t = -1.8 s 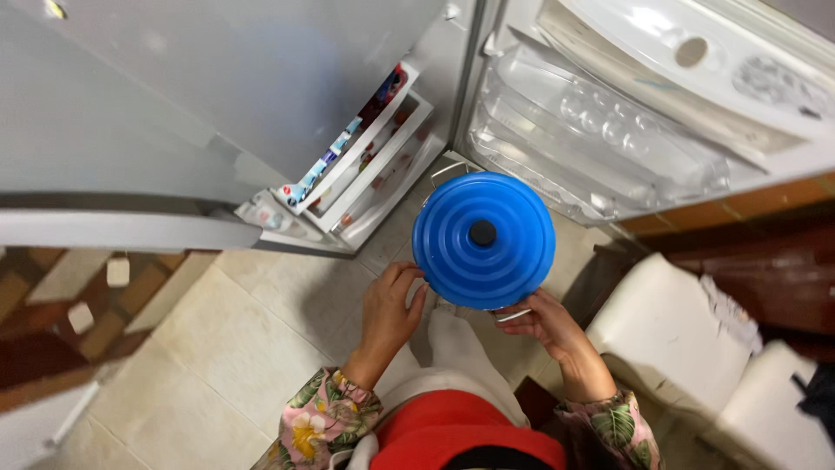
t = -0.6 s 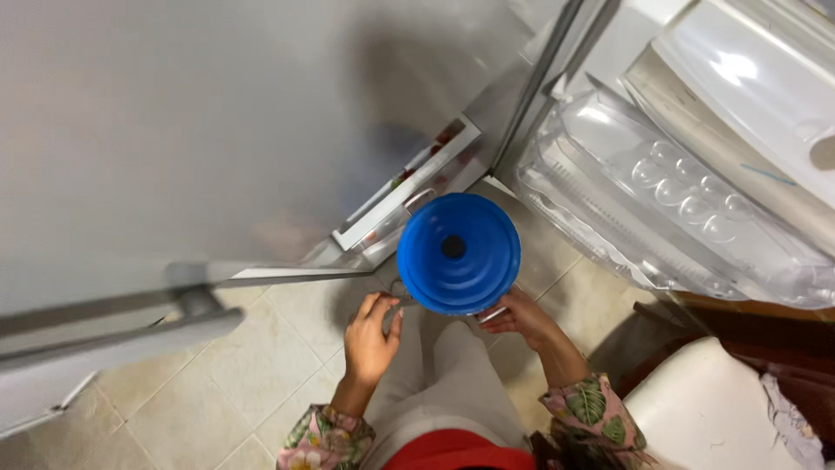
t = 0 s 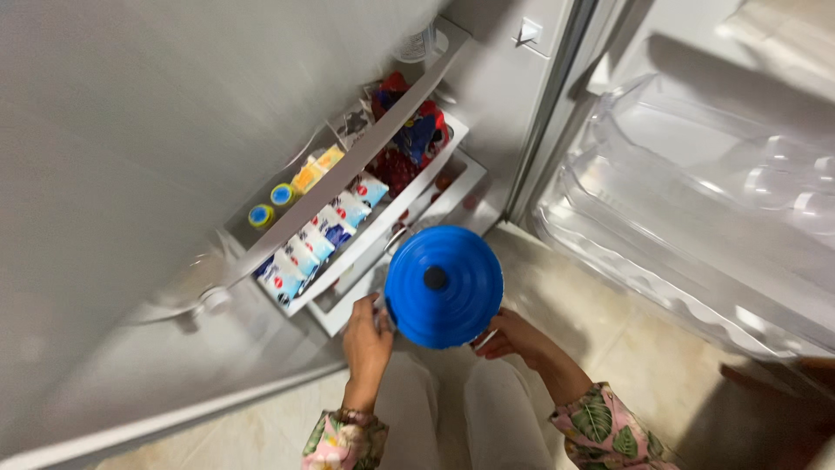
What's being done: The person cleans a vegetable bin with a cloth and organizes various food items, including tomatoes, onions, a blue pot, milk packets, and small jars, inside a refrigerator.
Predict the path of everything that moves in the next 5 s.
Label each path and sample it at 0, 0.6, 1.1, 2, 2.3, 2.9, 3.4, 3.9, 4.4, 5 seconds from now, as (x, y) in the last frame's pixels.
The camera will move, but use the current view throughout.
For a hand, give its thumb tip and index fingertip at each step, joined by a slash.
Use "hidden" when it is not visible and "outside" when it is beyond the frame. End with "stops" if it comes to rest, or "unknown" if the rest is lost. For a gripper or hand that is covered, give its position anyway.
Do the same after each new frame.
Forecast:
metal pot with blue lid: (442, 286) (411, 286) (402, 294) (390, 297) (393, 300) (450, 318) (445, 331) (444, 332) (422, 338) (422, 338)
orange snack packets: (317, 168) (317, 168) (317, 168) (317, 168) (317, 168) (317, 168) (317, 168) (317, 168) (317, 168) (319, 188)
left hand: (382, 311)/(379, 295) (351, 301)/(342, 284) (334, 306)/(333, 290) (334, 314)/(331, 304) (339, 317)/(337, 307) (411, 340)/(412, 344) (415, 353)/(416, 356) (424, 351)/(413, 346) (416, 333)/(415, 324) (399, 314)/(397, 311)
right hand: (486, 328)/(476, 318) (455, 309)/(445, 303) (451, 311)/(443, 306) (439, 278)/(435, 283) (445, 292)/(433, 285) (490, 302)/(474, 291) (472, 311)/(470, 302) (464, 312)/(472, 299) (425, 261)/(420, 258) (332, 191)/(320, 182)

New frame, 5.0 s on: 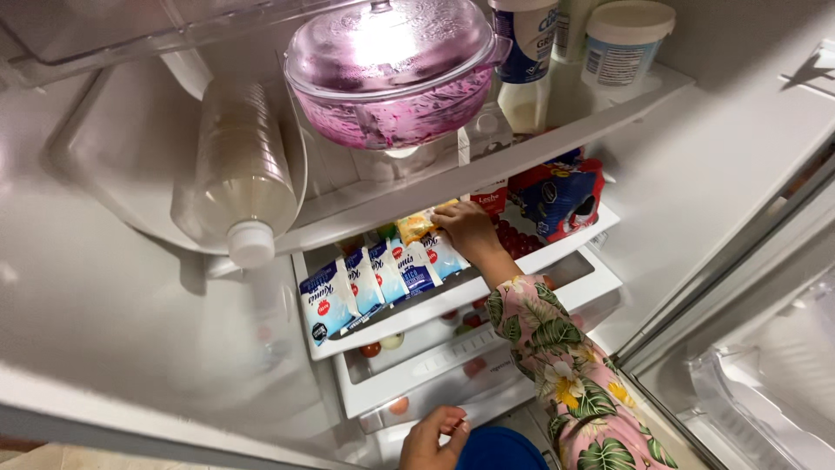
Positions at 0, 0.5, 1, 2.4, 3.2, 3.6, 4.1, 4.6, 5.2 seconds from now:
orange snack packets: (424, 223) (416, 227) (478, 359) (412, 348) (377, 368) stops
blue and white Kumis pouch: (326, 303) (326, 303) (326, 303) (326, 303) (326, 303) (326, 303) (326, 303) (402, 382) (415, 346)
left hand: (466, 424)/(464, 419) (473, 416)/(473, 413) (428, 392)/(489, 404) (382, 337)/(378, 337) (367, 399)/(349, 381) (373, 389)/(347, 374) (357, 365)/(347, 351) (371, 381)/(390, 380) (397, 343)/(390, 349)
right hand: (438, 230)/(430, 215) (452, 219)/(437, 220) (489, 316)/(477, 316) (427, 321)/(431, 322) (393, 333)/(393, 324) (389, 359)/(404, 350) (354, 299)/(376, 294) (407, 367)/(420, 384) (428, 337)/(437, 340)

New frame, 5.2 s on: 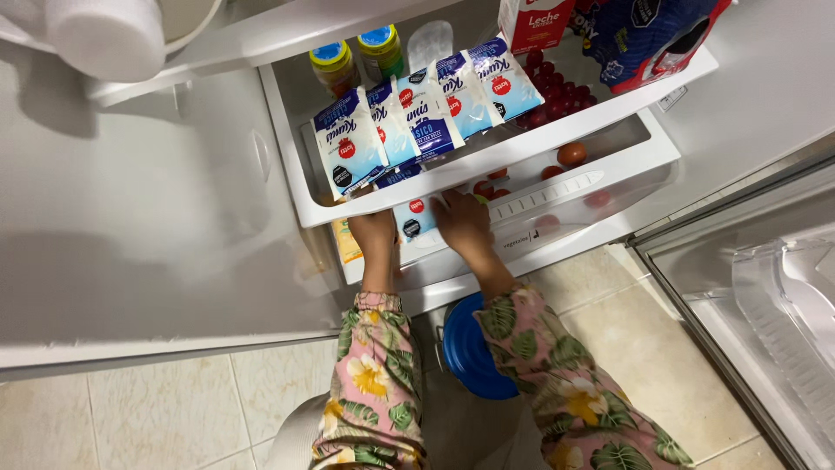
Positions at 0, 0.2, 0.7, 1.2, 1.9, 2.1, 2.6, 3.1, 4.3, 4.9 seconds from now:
blue and white Kumis pouch: (350, 142) (350, 142) (350, 142) (436, 252) (444, 193) (440, 199) (439, 204) stops
blue and white Kumis pouch: (390, 124) (390, 124) (390, 124) (390, 124) (390, 124) (390, 124) (374, 131) (531, 243) (485, 197) (485, 197)
blue and white Kumis pouch: (427, 115) (427, 115) (427, 115) (427, 115) (427, 115) (427, 115) (427, 115) (427, 115) (411, 127) (546, 226)
left hand: (392, 204)/(384, 210) (383, 207)/(382, 205) (369, 235)/(361, 229) (382, 239)/(407, 230) (424, 195)/(418, 187) (415, 217)/(406, 196) (408, 242)/(400, 224) (411, 246)/(410, 227) (417, 253)/(407, 233) (420, 250)/(407, 230)
right hand: (428, 199)/(438, 203) (429, 210)/(442, 206) (368, 161)/(393, 158) (466, 229)/(450, 224) (455, 198)/(465, 198) (457, 209)/(472, 196) (388, 147)/(400, 146) (542, 230)/(537, 224) (415, 125)/(441, 121) (543, 217)/(544, 216)

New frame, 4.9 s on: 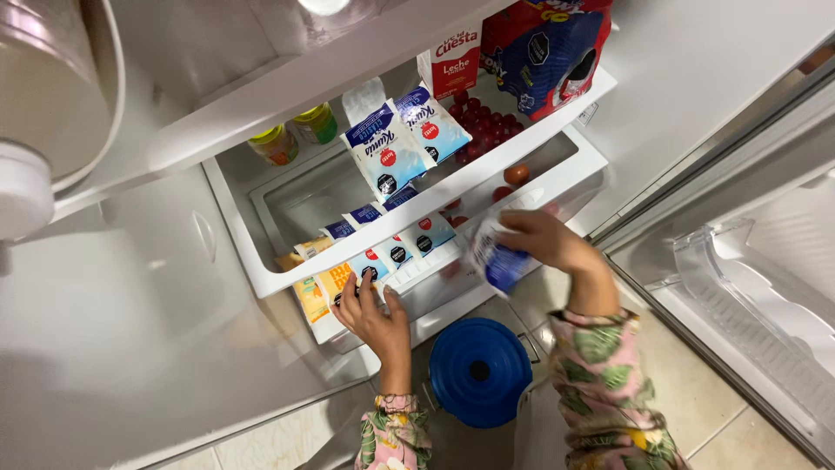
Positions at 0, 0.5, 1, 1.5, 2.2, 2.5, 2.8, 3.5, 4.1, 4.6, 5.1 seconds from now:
blue and white Kumis pouch: (501, 248) (455, 221) (473, 222) (457, 222) stops
blue and white Kumis pouch: (385, 151) (385, 151) (385, 151) (385, 151) (385, 151) (385, 151) (385, 151) (389, 146) (392, 145) (395, 155) (437, 313)
blue and white Kumis pouch: (432, 125) (432, 125) (432, 125) (432, 125) (432, 125) (432, 125) (432, 125) (517, 226) (460, 199) (466, 202) (477, 197)
left hand: (388, 291)/(370, 274) (388, 295)/(371, 275) (393, 296)/(372, 275) (394, 296)/(375, 276) (395, 297)/(376, 276) (394, 297)/(376, 278) (388, 295)/(385, 279) (390, 165)/(340, 158) (391, 165)/(366, 184) (388, 154)/(383, 188) (430, 317)/(432, 348)
right hand: (497, 239)/(499, 236) (459, 213)/(469, 202) (418, 220)/(426, 206) (519, 140)/(497, 150) (550, 139)/(528, 142) (568, 138)/(595, 130) (474, 137)/(490, 129) (528, 209)/(521, 196) (484, 194)/(493, 186) (465, 188)/(461, 209) (460, 279)/(441, 278)

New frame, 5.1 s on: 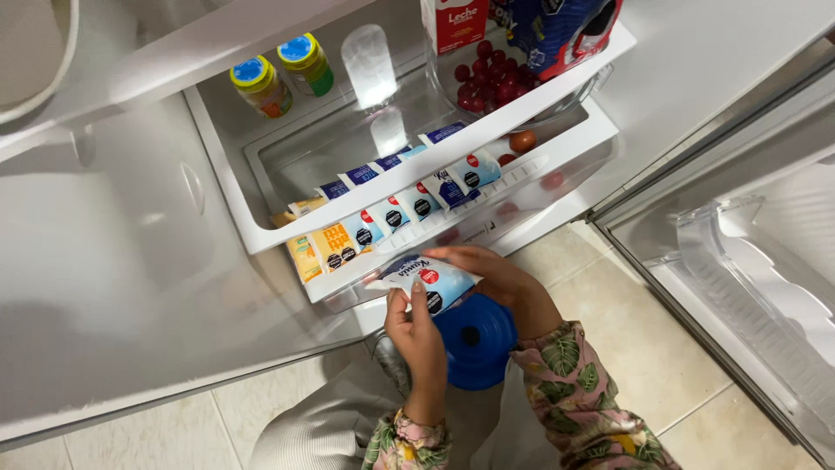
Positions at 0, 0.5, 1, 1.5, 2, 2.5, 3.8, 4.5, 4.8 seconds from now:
metal pot with blue lid: (472, 341) (472, 341) (472, 341) (465, 335) (481, 336) (513, 355) (516, 181) (344, 45) (343, 54)
blue and white Kumis pouch: (425, 282) (419, 197) (440, 185) stops
small yellow-lidded jar with green label: (305, 64) (305, 64) (305, 64) (305, 64) (305, 64) (305, 64) (313, 89) (266, 118) (278, 140)
small yellow-lidded jar with orange label: (261, 86) (261, 86) (261, 86) (261, 86) (261, 86) (261, 86) hidden (214, 132) (220, 152)
left hand: (418, 286)/(418, 317) (408, 212)/(403, 231) (419, 241)/(409, 243) (414, 338)/(413, 346) (421, 342)/(420, 353) (418, 346)/(420, 358) (312, 62)/(255, 73) (293, 105)/(249, 121) (303, 139)/(258, 141)
right hand: (452, 249)/(433, 247) (436, 196)/(438, 187) (489, 188)/(484, 179) (511, 303)/(515, 297) (539, 311)/(543, 316) (595, 315)/(584, 313) (631, 236)/(636, 243) (446, 68)/(447, 82) (464, 100)/(479, 95)

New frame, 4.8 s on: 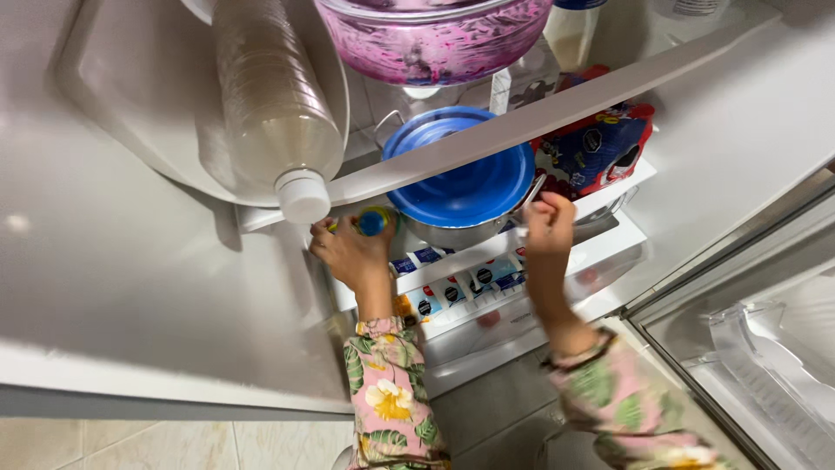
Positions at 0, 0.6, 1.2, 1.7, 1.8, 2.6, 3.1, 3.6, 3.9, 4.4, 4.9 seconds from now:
metal pot with blue lid: (458, 176) (481, 174) (481, 174) (481, 174) (481, 174) (481, 174) (481, 174) (481, 174) (481, 174) (463, 171) (396, 185)
small yellow-lidded jar with green label: (373, 223) (408, 262) (515, 295) (629, 8) (615, 5) (626, 6) stops
small yellow-lidded jar with orange label: (331, 228) (366, 264) (380, 268) (457, 311) (476, 314) (629, 117) (599, 30) (580, 31) stops
left hand: (391, 224)/(357, 223) (410, 287)/(378, 255) (401, 269)/(391, 248) (487, 325)/(470, 284) (503, 336)/(491, 285) (667, 145)/(658, 32) (588, 221)/(556, 166) (532, 290)/(511, 256) (509, 315)/(495, 288) (470, 344)/(468, 339) (479, 340)/(477, 334)
right hand: (523, 207)/(533, 204) (406, 283)/(406, 241) (500, 332)/(498, 271) (593, 29)/(651, 5) (581, 26)/(637, 9) (621, 137)/(644, 75) (573, 48)/(621, 38) (550, 62)/(601, 90) (559, 61)/(595, 89) (512, 176)/(501, 208) (444, 211)/(429, 227)

